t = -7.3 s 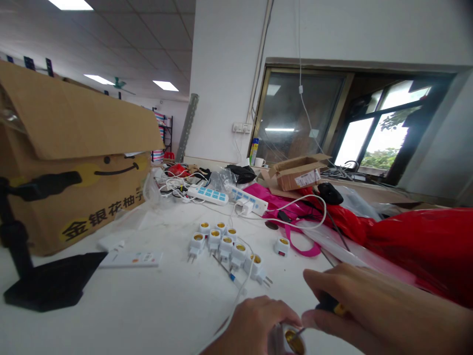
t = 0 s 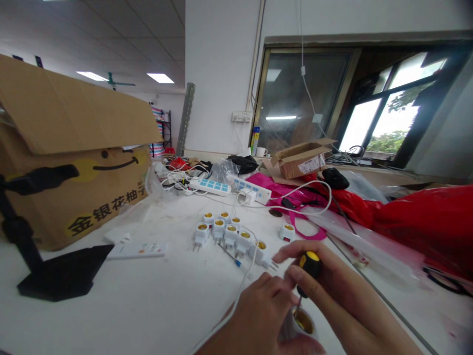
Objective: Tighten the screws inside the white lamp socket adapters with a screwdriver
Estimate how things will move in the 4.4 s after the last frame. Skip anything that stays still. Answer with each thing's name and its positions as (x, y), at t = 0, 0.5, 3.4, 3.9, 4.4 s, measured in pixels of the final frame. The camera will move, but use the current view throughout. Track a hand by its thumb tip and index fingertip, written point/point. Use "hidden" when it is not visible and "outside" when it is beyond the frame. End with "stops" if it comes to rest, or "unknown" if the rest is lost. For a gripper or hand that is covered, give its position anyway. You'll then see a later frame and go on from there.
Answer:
black and yellow screwdriver: (307, 272) (308, 276) hidden (272, 223) hidden
white lamp socket adapter: (300, 324) (300, 327) hidden (261, 221) (256, 227)
left hand: outside/(307, 303) outside/(299, 309) unknown
right hand: (295, 264)/(283, 253) (301, 255)/(296, 256) unknown

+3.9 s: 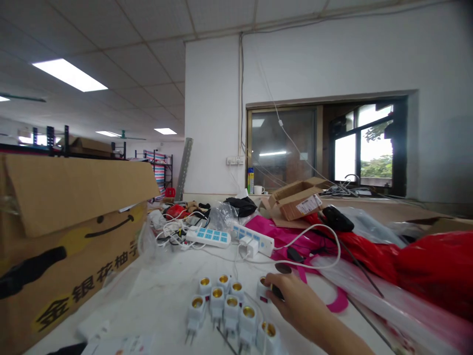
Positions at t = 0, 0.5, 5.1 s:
white lamp socket adapter: (265, 289) (260, 297) (249, 296)
right hand: (271, 291)/(264, 290) (270, 301)/(259, 294) unknown

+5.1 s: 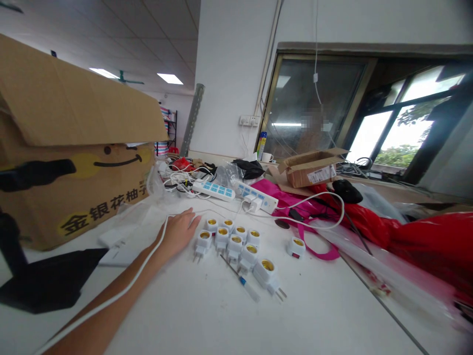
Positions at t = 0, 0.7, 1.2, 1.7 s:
black and yellow screwdriver: hidden (338, 277) (315, 254) (312, 262)
white lamp socket adapter: (297, 248) (297, 248) (298, 247) (290, 237)
left hand: (199, 217)/(198, 219) (207, 221)/(211, 216) (217, 224)/(222, 217) (232, 239)/(240, 226)

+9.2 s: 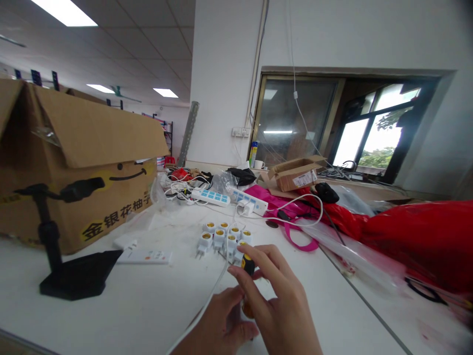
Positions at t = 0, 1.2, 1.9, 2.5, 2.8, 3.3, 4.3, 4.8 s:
black and yellow screwdriver: (248, 268) (257, 270) (253, 283) (250, 285) (250, 282) (252, 289) (243, 293) (245, 292)
left hand: (262, 329)/(261, 301) (253, 335)/(256, 303) (253, 338)/(256, 302) (252, 335)/(256, 303) (250, 333)/(253, 302) (251, 334)/(254, 302) (250, 331)/(252, 306) (247, 328)/(243, 303)
right hand: (238, 266)/(236, 252) (263, 270)/(255, 269) (248, 274)/(263, 276) (272, 289)/(260, 292) (268, 288)/(256, 284) (275, 288)/(267, 289) (260, 292)/(250, 294) (252, 300)/(247, 300)

